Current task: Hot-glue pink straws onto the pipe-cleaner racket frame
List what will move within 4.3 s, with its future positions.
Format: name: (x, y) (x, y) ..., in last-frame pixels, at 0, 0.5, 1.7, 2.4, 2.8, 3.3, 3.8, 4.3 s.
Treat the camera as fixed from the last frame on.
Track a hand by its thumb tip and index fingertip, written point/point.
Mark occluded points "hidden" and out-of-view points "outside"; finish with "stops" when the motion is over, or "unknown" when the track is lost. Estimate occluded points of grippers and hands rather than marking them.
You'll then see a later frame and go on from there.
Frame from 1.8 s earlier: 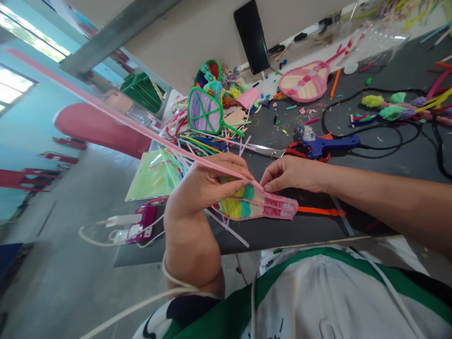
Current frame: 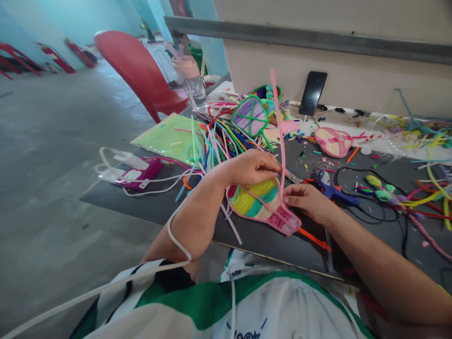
striped pipe-cleaner racket frame: (264, 204) (264, 207) (275, 212) (272, 212) (269, 211) (268, 211) (265, 211) (265, 211)
long pink straws: (280, 135) (260, 119) (246, 133) (241, 129) (242, 129) (242, 126) (244, 127) (246, 128)
left hand: (278, 176)/(287, 182) (284, 183)/(281, 185) (273, 189)/(277, 188) (279, 186)/(277, 186) stops
right hand: (283, 201)/(280, 200) (283, 203)/(281, 201) (279, 212)/(275, 211) (280, 209)/(278, 208) (279, 209)/(278, 208) (283, 214)/(278, 209) (280, 214)/(278, 209) (284, 208)/(279, 202)

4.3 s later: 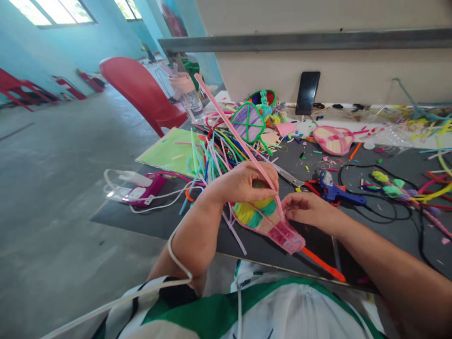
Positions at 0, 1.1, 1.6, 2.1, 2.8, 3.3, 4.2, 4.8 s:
striped pipe-cleaner racket frame: (266, 219) (266, 224) (278, 222) (287, 219) (284, 224) stops
long pink straws: (239, 138) (232, 134) (230, 137) (230, 144) (229, 143) (229, 143) (232, 140) (233, 139)
blue hot glue gun: (336, 192) (336, 185) hidden hidden (324, 226) (322, 227) (321, 229) (324, 230)
left hand: (279, 194)/(278, 196) (278, 199)/(277, 200) (278, 204)/(279, 204) (274, 208)/(278, 208) (274, 209)/(279, 210) stops
right hand: (285, 215)/(281, 209) (341, 197)/(340, 175) unknown

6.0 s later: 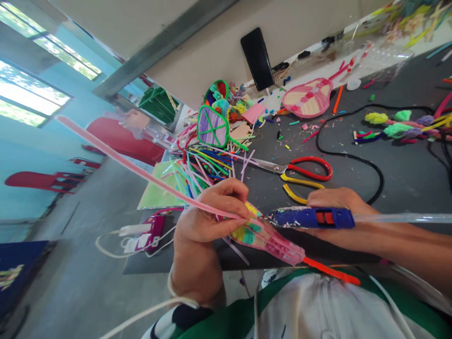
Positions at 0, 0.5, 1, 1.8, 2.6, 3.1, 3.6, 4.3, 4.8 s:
long pink straws: (150, 178) (151, 177) (150, 177) (149, 176) (156, 182) (173, 174) (186, 165) (190, 159) (197, 158)
blue hot glue gun: (313, 218) (309, 214) (307, 214) (311, 219) (311, 189) (313, 188) (314, 188) (307, 180) (284, 187)
left hand: (245, 220)/(252, 219) (246, 222)/(251, 219) (245, 221)/(252, 219) (245, 219)/(251, 219) (248, 218)/(251, 215) (257, 211)/(255, 210) stops
right hand: (295, 221)/(320, 226) (292, 223)/(308, 226) (291, 221)/(311, 226) (295, 226)/(320, 229) (295, 205)/(303, 213) (295, 203)/(301, 210) (294, 202)/(304, 210) (285, 200)/(290, 197) (263, 214)/(269, 206)

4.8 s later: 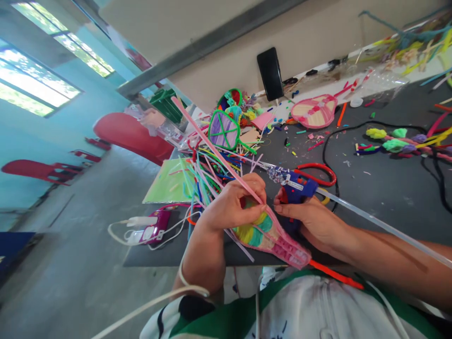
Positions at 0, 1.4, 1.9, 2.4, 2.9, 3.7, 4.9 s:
striped pipe-cleaner racket frame: (267, 234) (264, 240) (262, 239) (261, 239) (261, 241) (262, 242) (254, 232)
long pink straws: (219, 155) (224, 152) (227, 160) (224, 158) (221, 157) (207, 166) (216, 152)
left hand: (266, 207)/(265, 208) (269, 207)/(268, 210) (263, 202)/(263, 201) (262, 204)/(261, 203) (268, 209)/(267, 209) (265, 212)/(272, 213) (253, 200)/(261, 202)

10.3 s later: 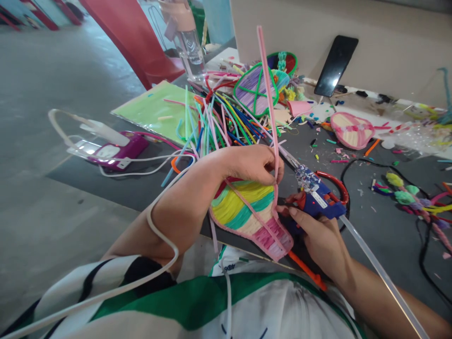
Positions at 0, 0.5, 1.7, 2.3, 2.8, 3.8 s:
striped pipe-cleaner racket frame: (252, 214) (253, 214) (253, 214) (254, 216) (257, 219) (267, 223)
long pink straws: (270, 104) (271, 105) (269, 104) (270, 106) (274, 112) (274, 119)
blue hot glue gun: (318, 198) (318, 198) (318, 198) (328, 194) (327, 194) (332, 185)
left hand: (270, 181)/(277, 187) (270, 180)/(277, 187) (270, 180)/(277, 187) (273, 182)/(279, 189) (276, 186)/(282, 192) (286, 192)/(290, 196)
right hand: (290, 207)/(296, 201) (290, 207)/(296, 201) (290, 207)/(295, 200) (295, 200)/(300, 195) (297, 198)/(302, 192) (307, 192)/(312, 188)

